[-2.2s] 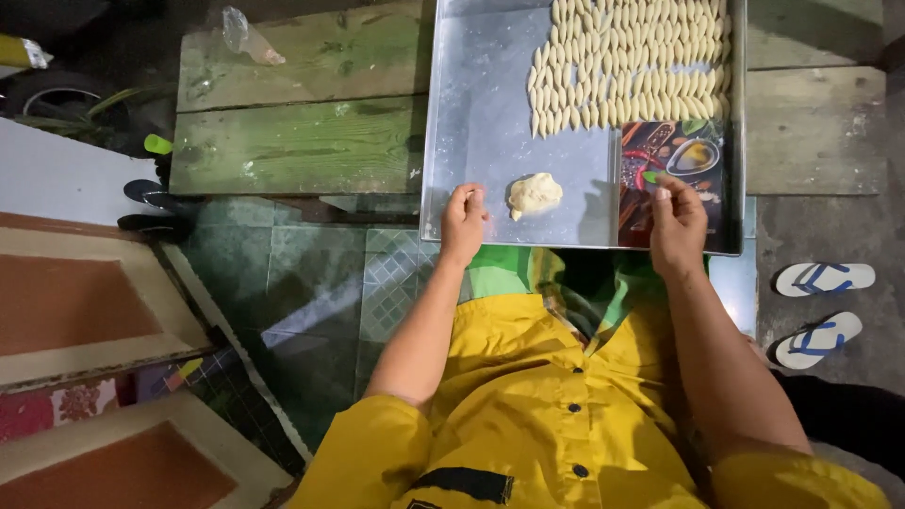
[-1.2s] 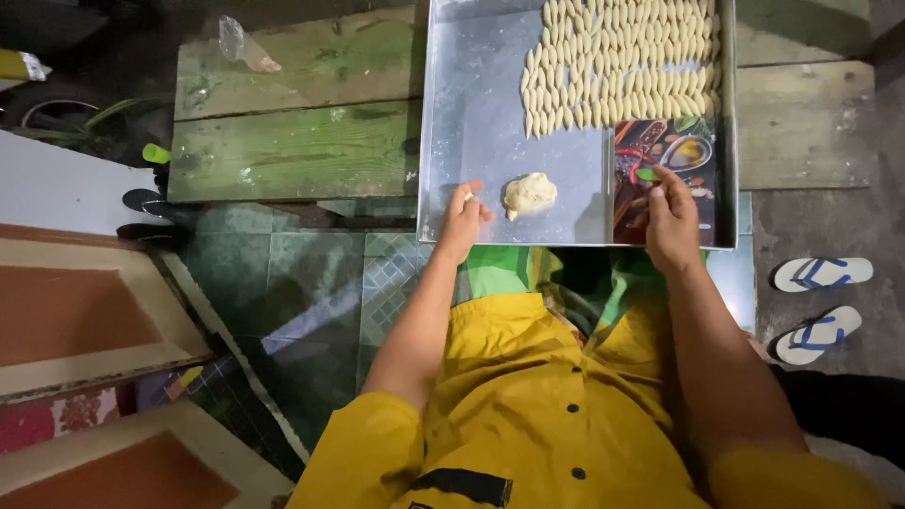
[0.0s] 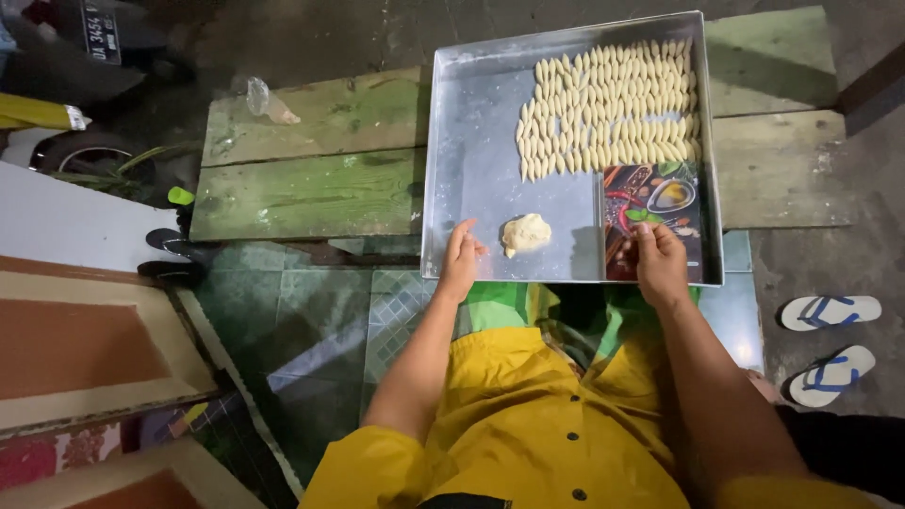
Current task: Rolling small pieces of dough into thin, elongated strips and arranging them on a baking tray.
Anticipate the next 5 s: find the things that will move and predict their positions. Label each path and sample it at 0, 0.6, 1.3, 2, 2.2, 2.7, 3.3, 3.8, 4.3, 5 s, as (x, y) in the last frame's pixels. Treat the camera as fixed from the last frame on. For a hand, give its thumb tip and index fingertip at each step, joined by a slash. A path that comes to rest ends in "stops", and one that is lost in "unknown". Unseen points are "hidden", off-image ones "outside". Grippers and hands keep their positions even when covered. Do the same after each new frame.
tapered dough strip: hidden hidden hidden hidden hidden hidden (525, 264) (518, 261) (512, 258) (521, 175)
left hand: (468, 235)/(476, 224) (468, 232)/(479, 239) (462, 231)/(475, 235) (496, 225)/(520, 225) (503, 229)/(547, 211) (481, 259)/(526, 216) (468, 213)/(528, 207) (475, 234)/(529, 214) (469, 219)/(517, 213) (516, 167)/(519, 173)
right hand: (643, 225)/(629, 231) (648, 227)/(641, 225) (634, 230)/(622, 226) (533, 272)/(524, 261) (545, 234)/(550, 184) (508, 238)/(576, 187) (597, 221)/(568, 180) (513, 228)/(558, 163) (512, 272)/(518, 254) (543, 240)/(551, 217)

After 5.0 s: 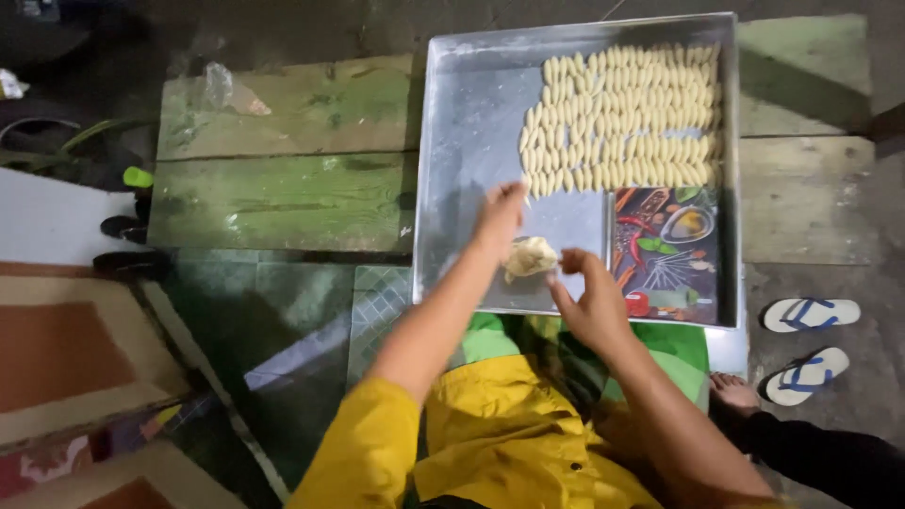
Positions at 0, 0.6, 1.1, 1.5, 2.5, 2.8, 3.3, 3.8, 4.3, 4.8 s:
tapered dough strip: (525, 197) (528, 172) (533, 137) (533, 137) (533, 137) (533, 137) (533, 137) (533, 137) (535, 105) (537, 85)
tapered dough strip: hidden hidden hidden hidden hidden hidden (547, 315) (551, 225) (528, 58) (530, 76)
left hand: (520, 189)/(522, 193) (495, 100)/(490, 109) (567, 287)/(581, 254) (528, 317)/(546, 258) (516, 321)/(543, 268) (506, 310)/(530, 259) (481, 283)/(565, 245) (551, 212)/(546, 220) (531, 66)/(524, 67) (519, 73)/(517, 76)
right hand: (551, 287)/(562, 262) (565, 335)/(566, 312) (587, 275)/(593, 233) (563, 320)/(585, 271) (542, 308)/(576, 257) (534, 344)/(572, 279) (556, 325)/(566, 296) (574, 298)/(591, 271) (595, 329)/(604, 302) (597, 329)/(602, 306)

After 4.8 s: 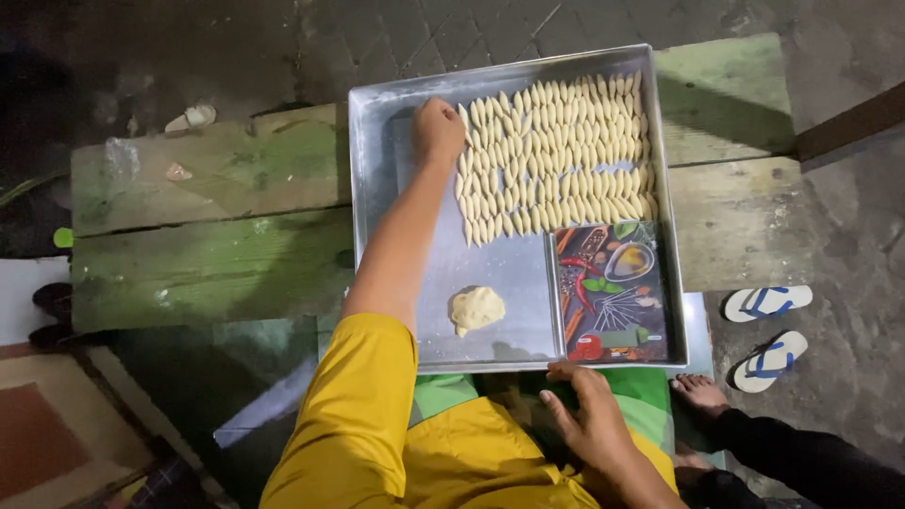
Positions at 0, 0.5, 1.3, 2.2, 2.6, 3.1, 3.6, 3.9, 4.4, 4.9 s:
large dough lump: (477, 308) (477, 308) (477, 308) (479, 303) (491, 305) (484, 309) (489, 313) (493, 315) (489, 314) (494, 322)
tapered dough strip: (459, 149) (464, 120) hidden hidden hidden hidden hidden hidden hidden hidden
small dough piece: hidden hidden hidden hidden (609, 314) (632, 317) stops
torn dough chunk: hidden hidden hidden hidden hidden hidden (497, 353) (596, 307) (621, 311) (621, 311)
left hand: (450, 113)/(449, 115) (459, 131)/(460, 119) (455, 117)/(460, 100) (481, 351)/(489, 339) (488, 354)/(489, 315) (476, 355)/(487, 321) (482, 347)/(491, 335) (495, 352)/(491, 318) (483, 346)/(490, 318) (480, 345)/(487, 331)
right hand: (548, 399)/(552, 373) (551, 399)/(556, 374) (552, 391)/(556, 369) (497, 362)/(495, 351) (593, 335)/(600, 300) (485, 346)/(495, 323) (504, 363)/(503, 348) (585, 321)/(599, 303) (507, 357)/(514, 331) (509, 381)/(511, 369)

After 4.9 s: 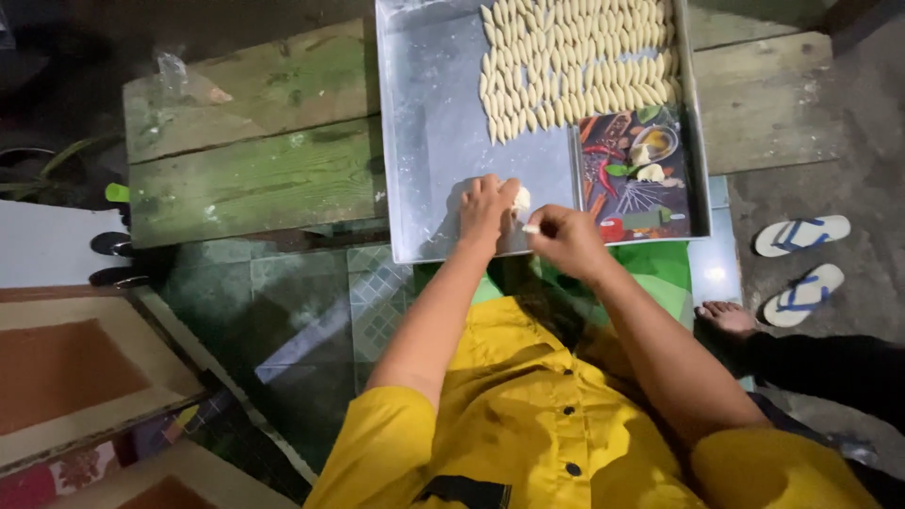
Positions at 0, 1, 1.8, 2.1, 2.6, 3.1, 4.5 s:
small dough piece: (651, 173) (651, 173) (651, 173) (651, 173) (648, 175) (549, 253) hidden
ragged dough chunk: (532, 228) (613, 182) stops
left hand: (505, 209)/(512, 193) (508, 215)/(517, 183) (515, 217)/(513, 168) (507, 216)/(502, 176) (528, 252)/(528, 229) (549, 255)/(551, 248) (444, 214)/(455, 220)
right hand: (533, 231)/(535, 221) (529, 207)/(527, 193) (603, 187)/(598, 178) (618, 179)/(625, 181) (633, 188)/(641, 177) (554, 270)/(557, 250) (646, 184)/(629, 203)

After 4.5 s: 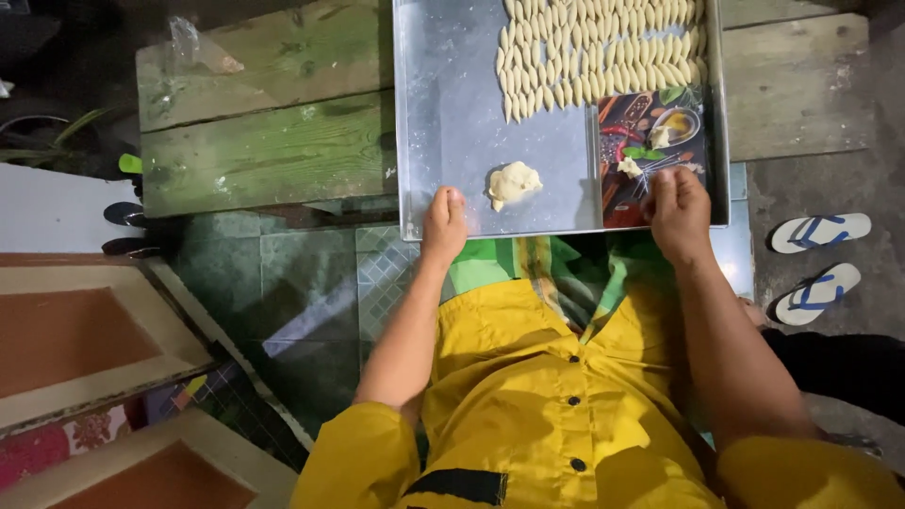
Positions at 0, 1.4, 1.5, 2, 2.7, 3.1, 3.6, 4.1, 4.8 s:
small dough piece: hidden hidden hidden hidden hidden hidden hidden (560, 219) (545, 236)
small dough bit: hidden hidden hidden (445, 189) (448, 188) (465, 190) (489, 193) (515, 197) (534, 235)
left hand: (453, 193)/(464, 200) (446, 190)/(461, 191) (443, 188)/(460, 200) (442, 190)/(456, 185) (444, 188)/(449, 178) (438, 186)/(455, 194) (445, 187)/(460, 195) (513, 207)/(523, 190) (535, 245)/(538, 227)
right hand: (665, 168)/(646, 188) (682, 166)/(659, 169) (689, 164)/(661, 187) (673, 170)/(658, 161) (675, 168)/(659, 166) (679, 159)/(660, 181) (668, 167)/(653, 174) (561, 218)/(563, 191) (557, 239)/(555, 233)

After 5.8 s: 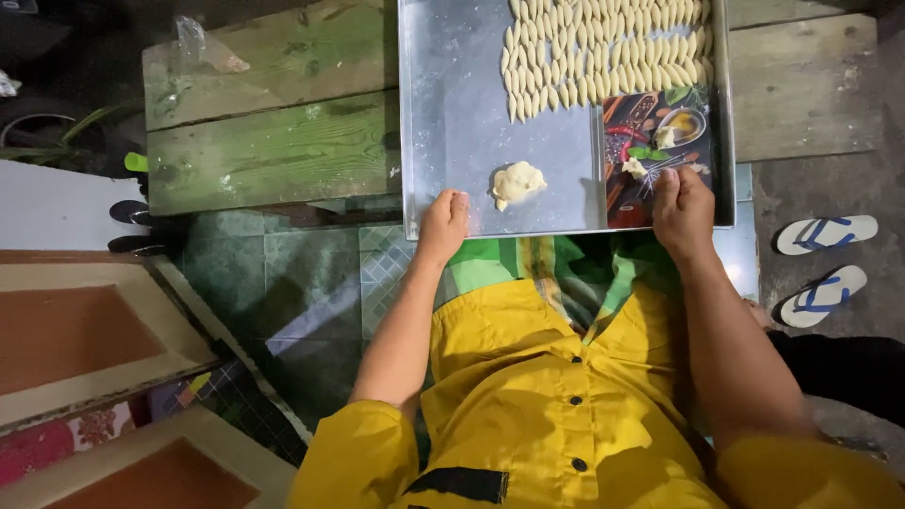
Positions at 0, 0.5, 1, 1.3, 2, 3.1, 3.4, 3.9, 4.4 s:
small dough piece: (616, 181) (581, 190) (541, 202) hidden hidden hidden hidden (541, 171) (487, 67)
small dough bit: (460, 200) (457, 197) hidden hidden hidden hidden hidden hidden (464, 73)
left hand: (462, 198)/(466, 206) (456, 194)/(464, 197) (489, 164)/(506, 166) (493, 163)/(513, 166) (476, 196)/(519, 159) (482, 184)/(529, 156) (468, 175)/(527, 158) (498, 159)/(518, 154) (487, 74)/(481, 78)
right hand: (669, 170)/(656, 184) (670, 172)/(655, 176) (541, 203)/(540, 191) (521, 226)/(510, 213) (560, 176)/(593, 97) (582, 162)/(566, 118) (589, 147)/(577, 91) (540, 182)/(547, 173) (556, 217)/(559, 198)

